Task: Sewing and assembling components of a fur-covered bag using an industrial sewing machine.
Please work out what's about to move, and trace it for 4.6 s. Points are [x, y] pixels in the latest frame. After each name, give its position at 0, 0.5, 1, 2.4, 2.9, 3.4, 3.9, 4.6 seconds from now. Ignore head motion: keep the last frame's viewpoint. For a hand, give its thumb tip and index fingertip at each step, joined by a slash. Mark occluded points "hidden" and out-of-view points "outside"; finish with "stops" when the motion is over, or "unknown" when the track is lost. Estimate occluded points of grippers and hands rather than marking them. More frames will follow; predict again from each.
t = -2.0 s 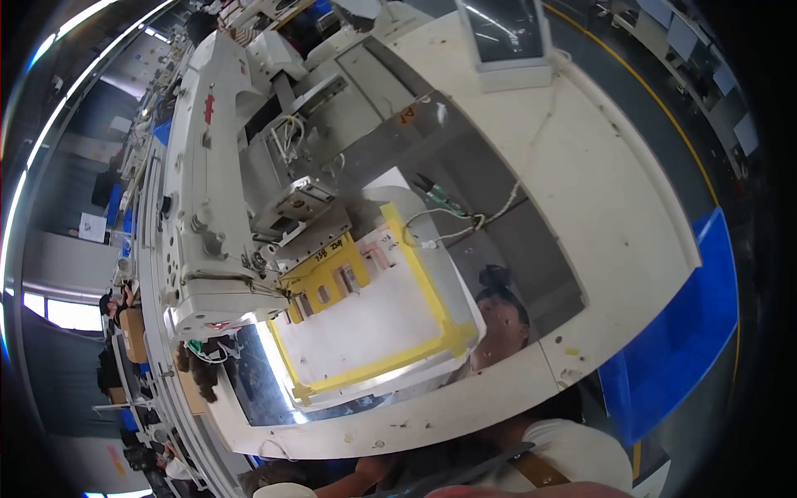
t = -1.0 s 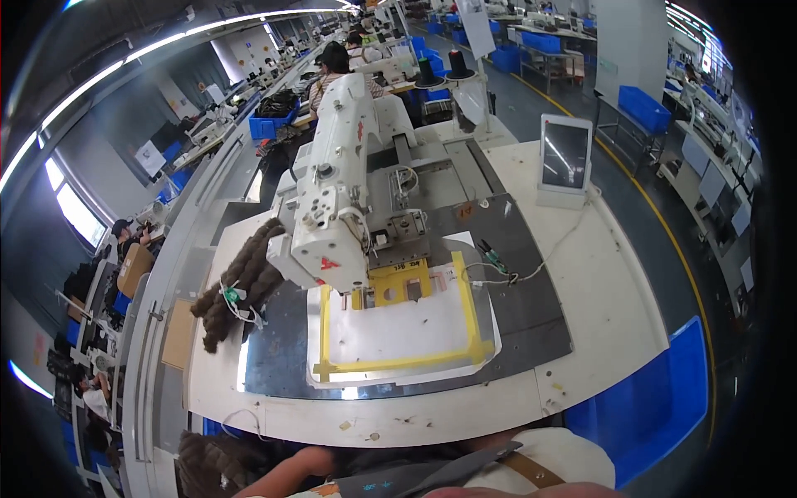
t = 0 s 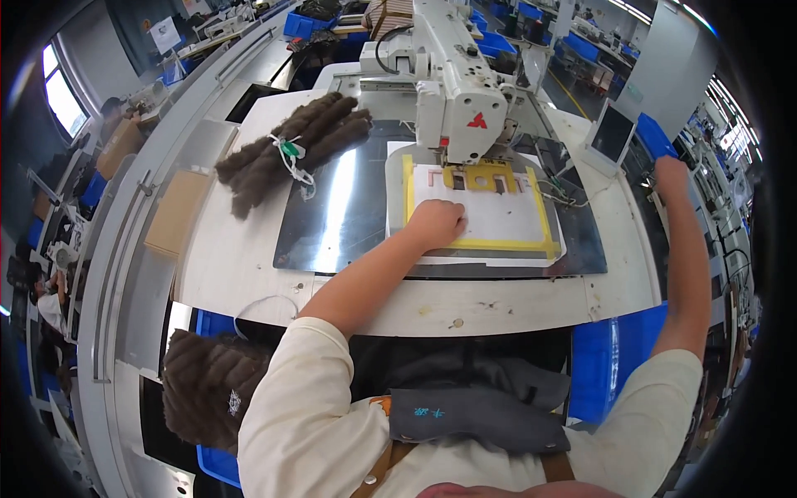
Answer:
brown fur bag panel with black straps: [214, 390] [214, 390] [209, 382] [312, 219] [524, 222] [534, 232] [512, 265] [481, 288]
left hand: [464, 222]/[453, 221] [352, 251]/[343, 241] [268, 383]/[234, 365] [256, 206]/[272, 195] [475, 190]/[490, 185] [476, 213]/[447, 160] [466, 224]/[454, 216] [424, 206]/[421, 188]
right hand: [659, 171]/[664, 172] [545, 195]/[544, 189] [542, 212]/[544, 199] [533, 227]/[535, 204] [550, 233]/[568, 210] [568, 234]/[580, 232] [545, 227]/[542, 213] [515, 206]/[519, 211]

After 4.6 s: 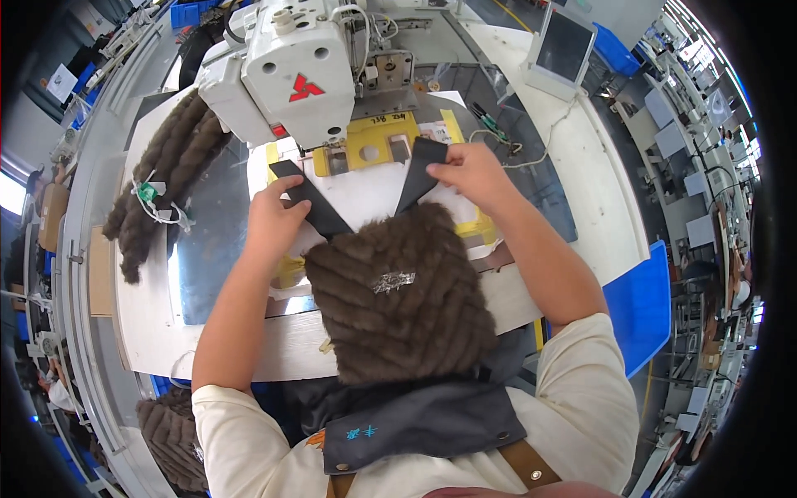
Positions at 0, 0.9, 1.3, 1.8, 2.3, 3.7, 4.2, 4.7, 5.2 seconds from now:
brown fur bag panel with black straps: [398, 296] [379, 251] [386, 245] [388, 252] [380, 243] [397, 283] [400, 270] [395, 261] [392, 257]
left hand: [304, 206]/[298, 181] [291, 174]/[287, 161] [285, 168]/[267, 156] [291, 188]/[280, 173] [286, 157]/[274, 143] [345, 246]/[318, 232] [350, 218]/[349, 201] [337, 212]/[324, 188] [333, 221]/[317, 195]
right hand: [429, 174]/[438, 177] [433, 141]/[446, 143] [440, 129]/[448, 134] [433, 143]/[441, 121] [359, 334]/[334, 309] [397, 190]/[402, 164] [448, 158]/[438, 148] [434, 120]/[436, 102] [457, 170]/[459, 152]

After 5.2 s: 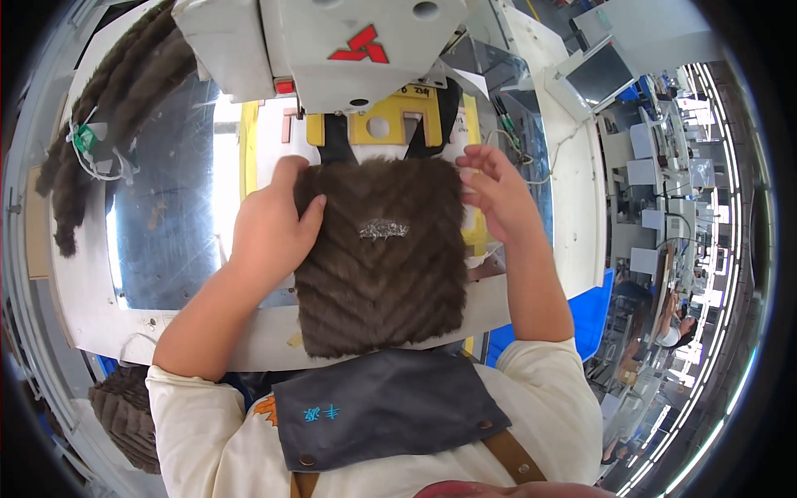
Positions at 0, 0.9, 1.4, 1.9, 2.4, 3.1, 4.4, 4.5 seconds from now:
brown fur bag panel with black straps: [381, 255] [377, 261] [375, 263] [377, 255] [374, 218] stops
left hand: [317, 200]/[302, 164] [310, 199]/[331, 161] [294, 204]/[320, 151] [297, 215]/[284, 184] [291, 155]/[292, 123] [280, 157]/[280, 143] [289, 167]/[290, 131] [286, 164]/[290, 130]
right hand: [468, 170]/[471, 148] [442, 223]/[441, 195] [436, 217]/[433, 180] [444, 214]/[446, 187] [438, 159]/[439, 139] [436, 173]/[439, 138] [451, 163]/[449, 132] [449, 163]/[448, 134]

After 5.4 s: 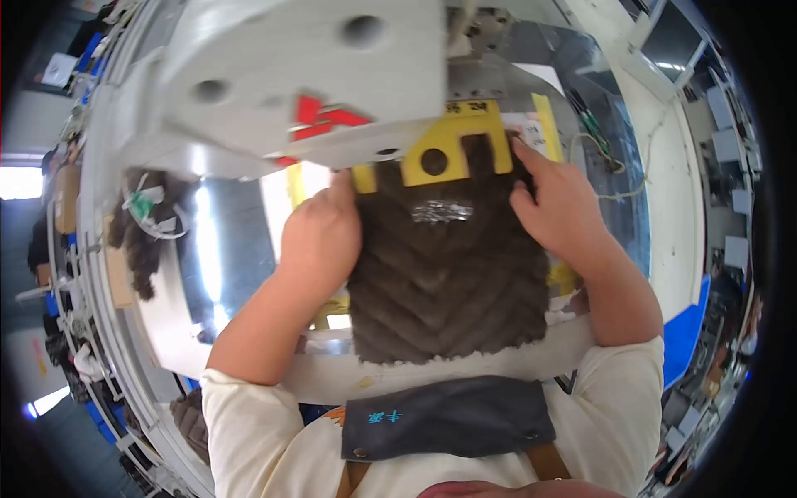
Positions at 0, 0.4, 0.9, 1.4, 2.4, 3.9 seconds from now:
long brown fur handle strip: hidden hidden [180, 159] [96, 369] [486, 272] [489, 273]
left hand: [341, 203]/[340, 173] [312, 178]/[306, 165] [192, 168]/[182, 158] unknown
right hand: [525, 184]/[522, 144] [521, 179]/[519, 140] [515, 176]/[515, 136] [508, 194]/[512, 146] [492, 297]/[491, 269] [429, 189]/[452, 191]

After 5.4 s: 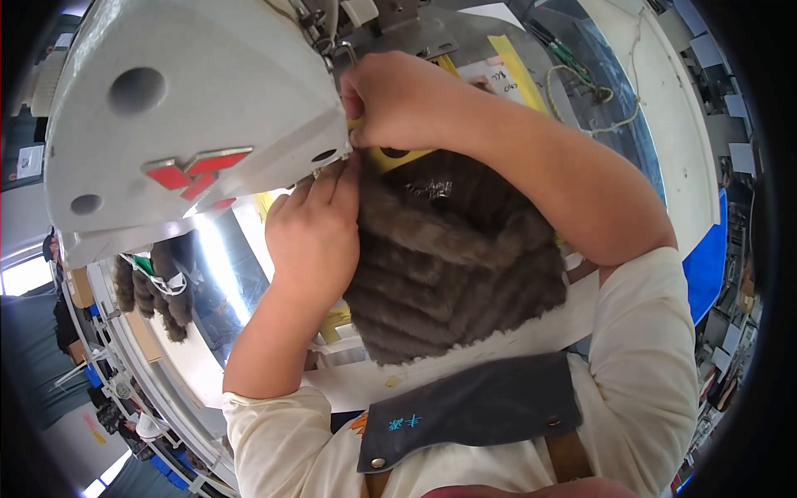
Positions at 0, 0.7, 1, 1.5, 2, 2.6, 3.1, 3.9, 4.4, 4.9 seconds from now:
long brown fur handle strip: [476, 247] [478, 247] [467, 223] [458, 230] [453, 233] [468, 241] [473, 241] [472, 221] [461, 208] [437, 215]
left hand: [328, 209]/[350, 159] [338, 199]/[348, 170] [346, 203]/[352, 175] [348, 203]/[353, 179] [346, 208]/[351, 181] [371, 248]/[372, 182] [373, 248]/[370, 185] [386, 234]/[366, 164] [379, 226]/[348, 164] [379, 230]/[337, 166]
right hand: [364, 142]/[370, 117] [382, 136]/[379, 126] [409, 182]/[371, 169] [401, 177]/[382, 166] [397, 179]/[391, 171] [395, 169]/[390, 164] [387, 163]/[388, 161] [398, 134]/[373, 133] [382, 117]/[352, 116] [402, 168]/[361, 161]

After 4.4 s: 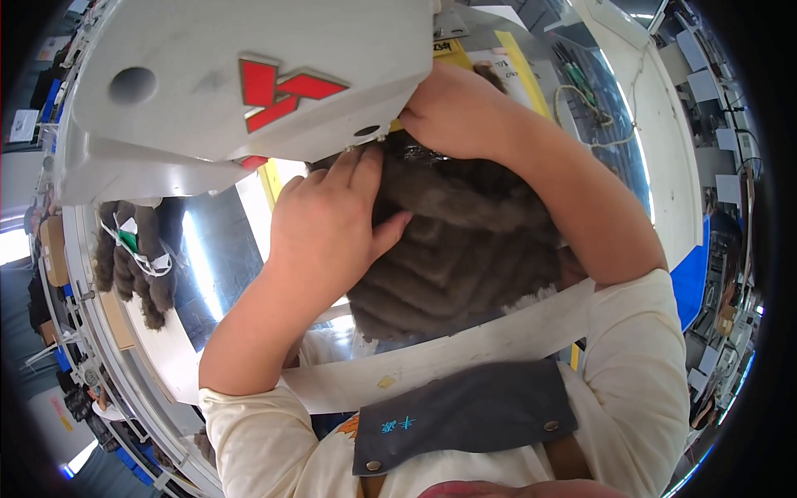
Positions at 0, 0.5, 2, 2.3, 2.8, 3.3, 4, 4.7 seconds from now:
long brown fur handle strip: [476, 207] [451, 212] [412, 252] [412, 249] [464, 251] [462, 318] [270, 404] [350, 455]
left hand: [393, 218]/[369, 152] [392, 222]/[359, 153] [390, 256]/[375, 180] [390, 255]/[372, 181] [399, 253]/[368, 186] [440, 309]/[478, 268] [304, 485]/[245, 444] outside/[395, 493]
right hand: [408, 111]/[377, 107] [423, 162]/[382, 151] [438, 223]/[439, 215] [440, 223]/[440, 212] [505, 283]/[515, 257] [549, 371]/[565, 335] [482, 316]/[483, 301] [468, 351]/[473, 333]

